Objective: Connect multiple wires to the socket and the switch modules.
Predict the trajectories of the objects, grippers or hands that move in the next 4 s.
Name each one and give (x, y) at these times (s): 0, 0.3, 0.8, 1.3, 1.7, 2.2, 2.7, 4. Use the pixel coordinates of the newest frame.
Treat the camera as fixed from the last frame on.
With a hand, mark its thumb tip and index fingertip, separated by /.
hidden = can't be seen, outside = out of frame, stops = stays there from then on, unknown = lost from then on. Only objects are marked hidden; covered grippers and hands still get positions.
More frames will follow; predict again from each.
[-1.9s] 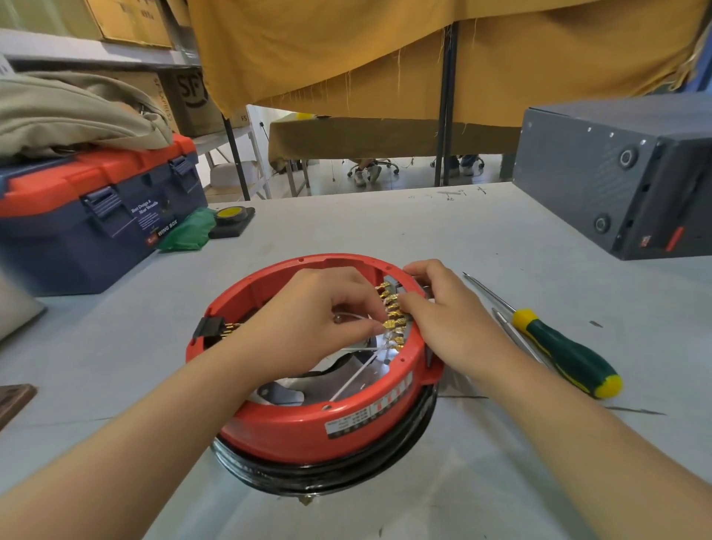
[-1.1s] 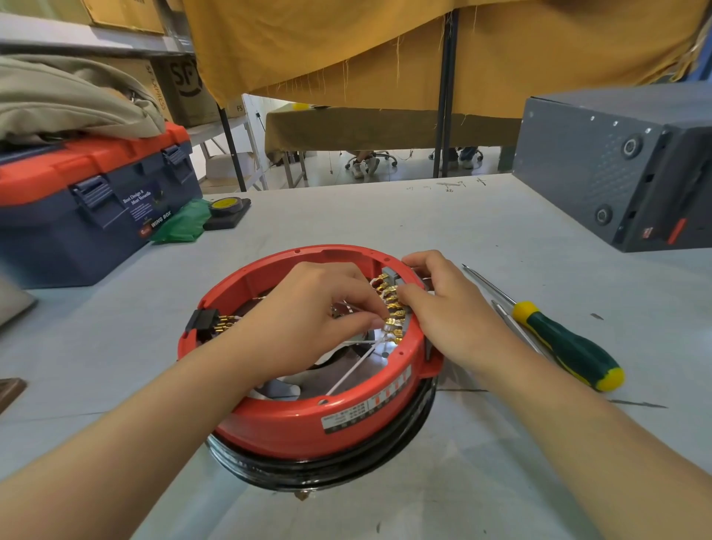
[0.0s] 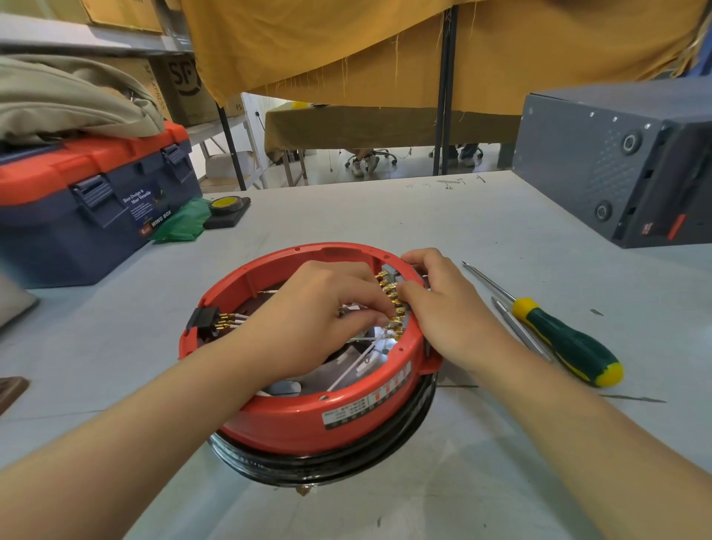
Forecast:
round red and black appliance base: (311, 357) (312, 358) (312, 358) (309, 381) stops
right hand: (398, 272)/(393, 251) (397, 268)/(393, 253) (386, 281)/(403, 274) (387, 279)/(386, 272) (385, 276)/(382, 272) (387, 275)/(382, 277) (391, 273)/(384, 272) (391, 271)/(392, 264)

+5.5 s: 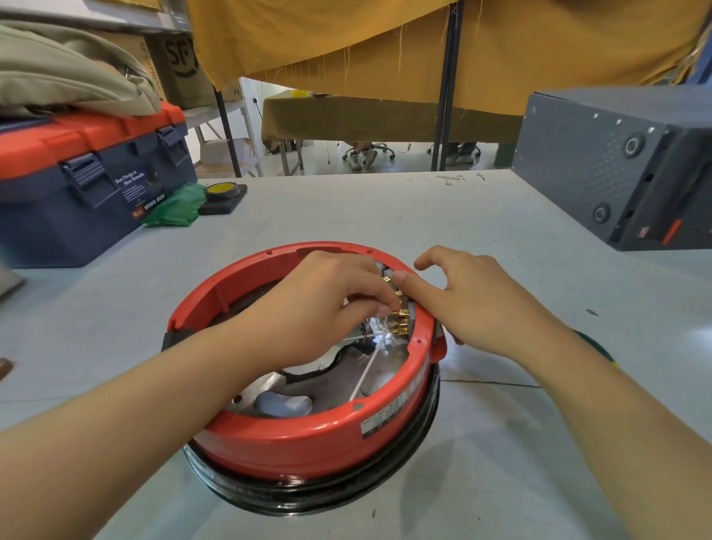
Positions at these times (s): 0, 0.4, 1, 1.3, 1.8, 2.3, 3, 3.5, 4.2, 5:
white wire with brass terminal: (362, 301) (362, 301) (361, 301) (360, 302) (362, 301) (361, 300) (370, 311) (373, 315) (363, 299) hidden
left hand: (385, 305)/(401, 308) (386, 306)/(400, 309) (387, 306)/(401, 309) (387, 306)/(401, 309) (387, 304)/(401, 308) (388, 307)/(403, 312) (400, 311)/(401, 318) (395, 310)/(396, 317) (396, 299)/(400, 304) (271, 289)/(255, 266)
right hand: (390, 263)/(404, 258) (390, 264)/(399, 262) (385, 270)/(397, 267) (389, 269)/(397, 268) (391, 265)/(394, 262) (390, 265)/(393, 263) (391, 264)/(394, 258) (395, 264)/(396, 261) (393, 263)/(395, 267) (394, 259)/(391, 300)

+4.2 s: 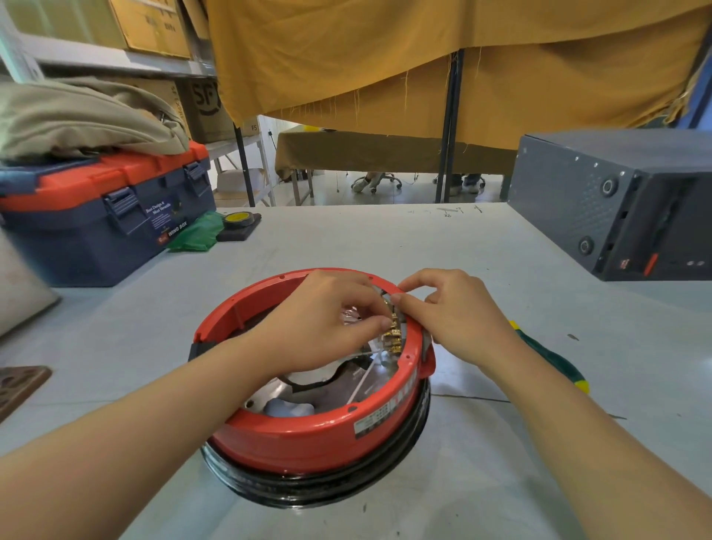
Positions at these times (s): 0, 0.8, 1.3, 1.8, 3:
round red and black appliance base: (313, 382) (311, 376) (316, 323) (351, 224) (368, 304)
left hand: (389, 319)/(393, 323) (281, 309)/(268, 288) (242, 280)/(238, 245) (238, 202)/(257, 210) (291, 264)/(295, 290)
right hand: (388, 287)/(391, 291) (387, 284)/(388, 321) (368, 234)/(368, 226) (359, 241)/(339, 111) (438, 259)/(443, 249)

